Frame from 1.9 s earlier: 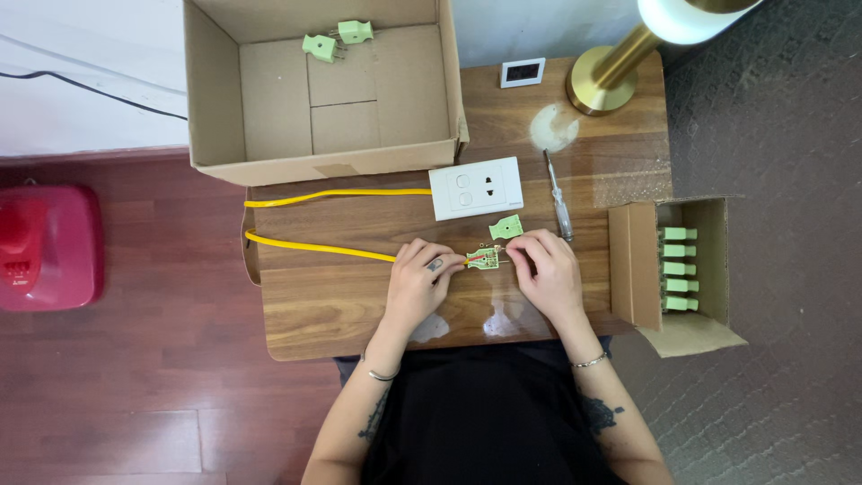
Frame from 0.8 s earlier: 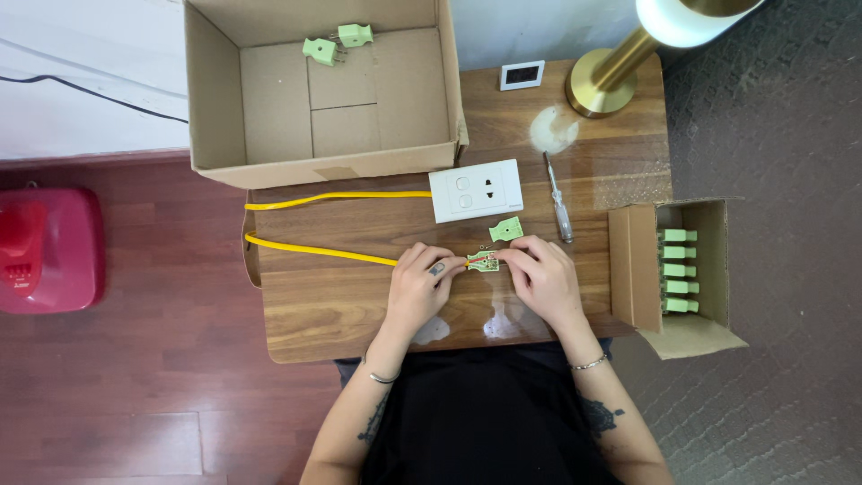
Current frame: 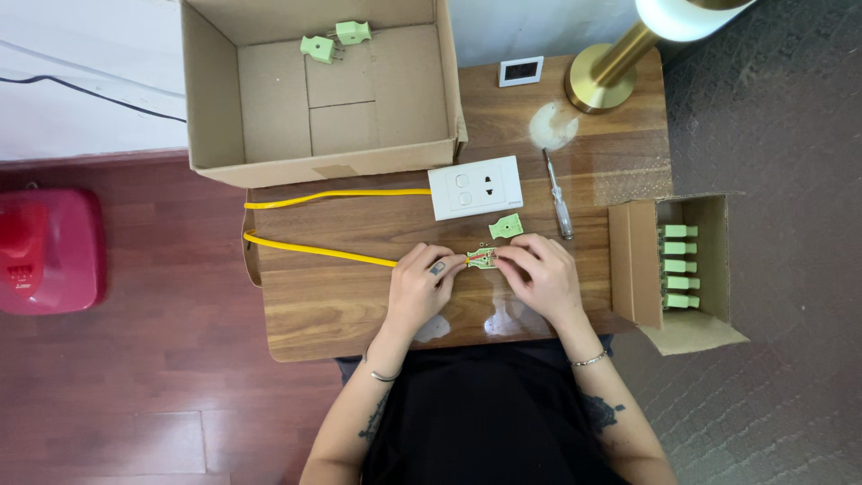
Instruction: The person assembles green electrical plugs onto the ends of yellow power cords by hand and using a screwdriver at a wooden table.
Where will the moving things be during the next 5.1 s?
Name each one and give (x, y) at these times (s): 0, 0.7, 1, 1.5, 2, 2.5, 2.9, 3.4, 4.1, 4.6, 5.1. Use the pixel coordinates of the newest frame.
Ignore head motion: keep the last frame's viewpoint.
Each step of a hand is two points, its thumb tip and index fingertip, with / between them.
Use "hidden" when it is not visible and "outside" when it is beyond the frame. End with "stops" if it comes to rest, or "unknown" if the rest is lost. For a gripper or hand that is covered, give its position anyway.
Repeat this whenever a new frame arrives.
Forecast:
green plug cover: (506, 226) (503, 231) (506, 239) (505, 231) (507, 232) (483, 259) stops
left hand: (460, 260)/(466, 260) (462, 262)/(465, 262) (462, 262)/(464, 262) (462, 262)/(463, 262) (462, 264)/(463, 262) (461, 264)/(462, 262) (462, 264)/(463, 263) (481, 273)/(480, 259) (475, 265)/(476, 270) (474, 269)/(477, 272) (466, 253)/(469, 259)
right hand: (495, 258)/(496, 254) (511, 239)/(507, 230) (519, 240)/(510, 231) (517, 238)/(512, 218) (508, 243)/(515, 221) (484, 269)/(485, 248) (484, 269)/(484, 249) (487, 272)/(487, 263) (494, 267)/(494, 266) (486, 269)/(488, 255) (487, 269)/(488, 253)

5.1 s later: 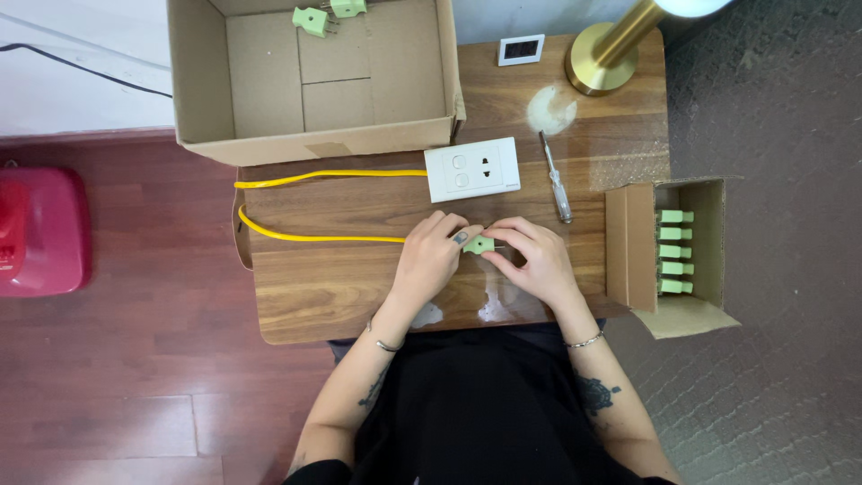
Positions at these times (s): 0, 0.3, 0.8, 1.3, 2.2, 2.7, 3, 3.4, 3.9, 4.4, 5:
green plug body with metal prongs: (481, 245) (479, 245) (480, 245) (485, 245) (487, 244) (483, 245) (486, 249) (488, 252) (478, 225) (476, 217) (475, 217)
green plug cover: (480, 244) (478, 244) (479, 244) (485, 244) (487, 243) (482, 243) (486, 247) (488, 251) (476, 227) (474, 219) (475, 218)
left hand: (463, 235)/(466, 241) (456, 231)/(460, 236) (462, 227)/(460, 225) (476, 245)/(474, 241) (477, 253)/(479, 243) (462, 255)/(478, 253) (466, 253)/(479, 250) (470, 258)/(481, 251) (474, 244)/(472, 229) (471, 232)/(472, 221) (471, 234)/(472, 222)
right hand: (484, 251)/(485, 235) (483, 251)/(484, 236) (484, 251)/(484, 236) (484, 251)/(485, 237) (485, 250)/(486, 236) (485, 253)/(488, 239) (486, 257)/(486, 238) (491, 257)/(496, 238) (499, 235)/(501, 228) (492, 225)/(489, 225) (488, 227)/(488, 229)

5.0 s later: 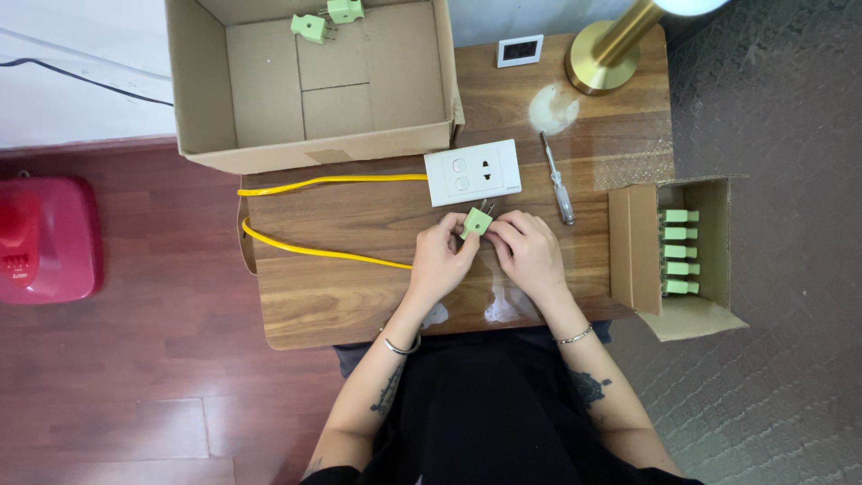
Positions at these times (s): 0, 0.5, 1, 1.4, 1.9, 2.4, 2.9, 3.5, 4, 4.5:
clear-handled screwdriver: (556, 178) (556, 178) (556, 178) (556, 178) (556, 178) (556, 178) (556, 178) (555, 180) (562, 200) (522, 260)
right hand: (490, 231)/(489, 233) (497, 223)/(494, 228) (489, 236)/(490, 240) (489, 234)/(488, 237) (490, 233)/(490, 233) (487, 234)/(488, 234) (488, 238)/(485, 237) (551, 208)/(562, 188) (568, 217)/(580, 215) (524, 271)/(528, 267)

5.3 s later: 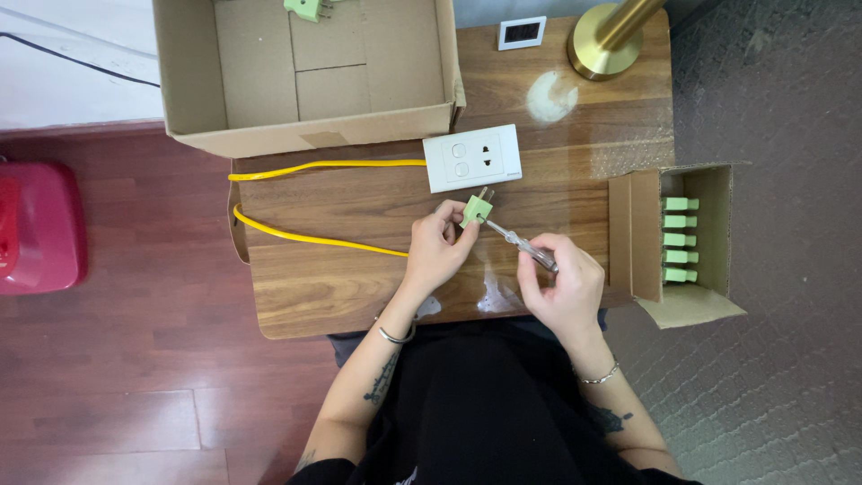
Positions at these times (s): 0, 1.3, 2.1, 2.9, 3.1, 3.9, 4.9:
right hand: (523, 251)/(530, 247) (528, 247)/(534, 224) (532, 247)/(533, 224) (531, 250)/(532, 226) (534, 247)/(534, 222) (530, 249)/(533, 242) (539, 242)/(537, 240)

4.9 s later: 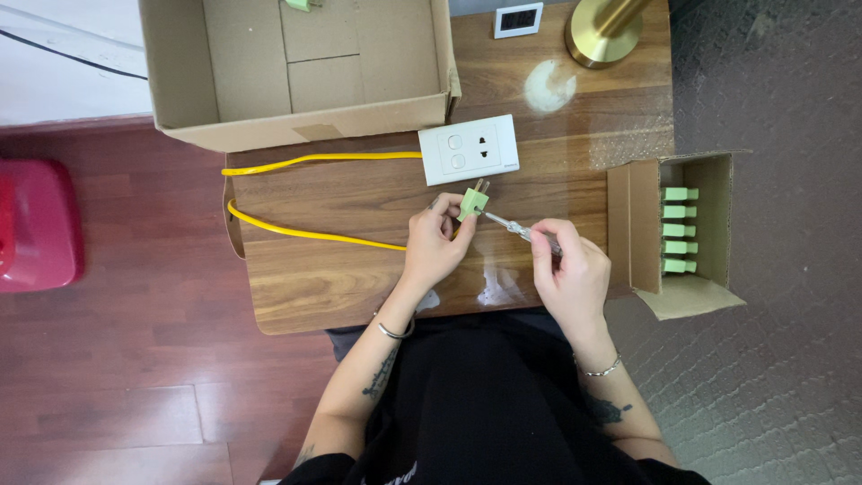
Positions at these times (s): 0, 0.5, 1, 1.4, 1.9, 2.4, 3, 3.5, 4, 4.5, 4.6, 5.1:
clear-handled screwdriver: (520, 230) (521, 230) (524, 230) (520, 232) (521, 233) (520, 231) (524, 234) (521, 234) (518, 231) (529, 233) (539, 229) (555, 170)
right hand: (537, 234)/(535, 232) (531, 241)/(537, 235) (533, 241)/(539, 234) (530, 241)/(531, 238) (524, 243)/(531, 233) (522, 238)/(537, 241) (526, 242)/(529, 231) (521, 242)/(529, 237) (520, 232)/(536, 240) (531, 230)/(537, 231) (545, 226)/(549, 225) (556, 183)/(568, 187)

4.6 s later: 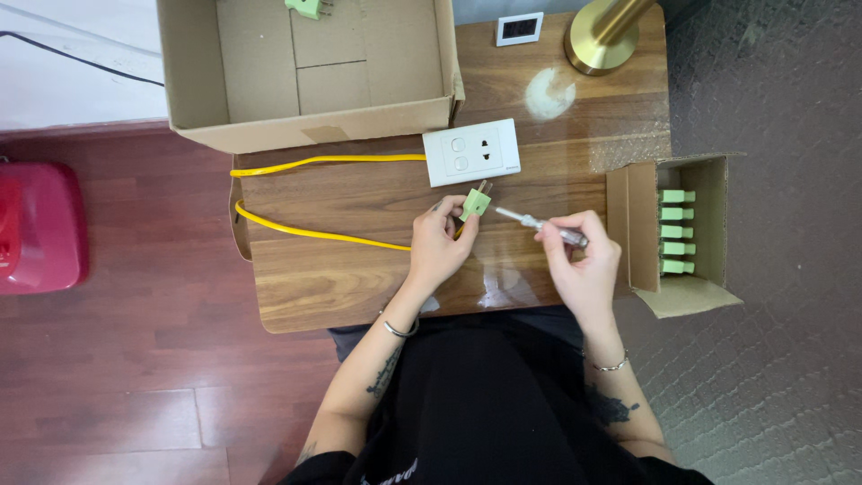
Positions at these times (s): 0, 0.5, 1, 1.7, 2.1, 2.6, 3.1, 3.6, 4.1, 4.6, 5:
green plug body with metal prongs: (475, 203) (476, 202) (479, 204) (485, 207) (484, 208) (501, 155) (494, 150) (496, 143) stops
green plug cover: (475, 205) (476, 204) (478, 205) (485, 207) (484, 208) (501, 155) (494, 150) (496, 143) stops
yellow power cord: (321, 234) (322, 235) (323, 236) (324, 232) (324, 225) (331, 191) (331, 188) (332, 180) stops
clear-handled screwdriver: (540, 225) (556, 170) stops
left hand: (471, 220)/(470, 206) (471, 220)/(469, 207) (474, 221)/(473, 207) (478, 226)/(476, 200) (480, 222)/(482, 193) (471, 213)/(481, 201) (469, 173)/(444, 142) (472, 173)/(446, 139) (469, 174)/(457, 140) stops
right hand: (546, 225)/(550, 224) (557, 185)/(568, 188) (551, 186)/(561, 185) (489, 221)/(481, 211) (485, 200)/(484, 193) (493, 162)/(491, 145) (487, 159)/(492, 139) (482, 151)/(492, 132) stops

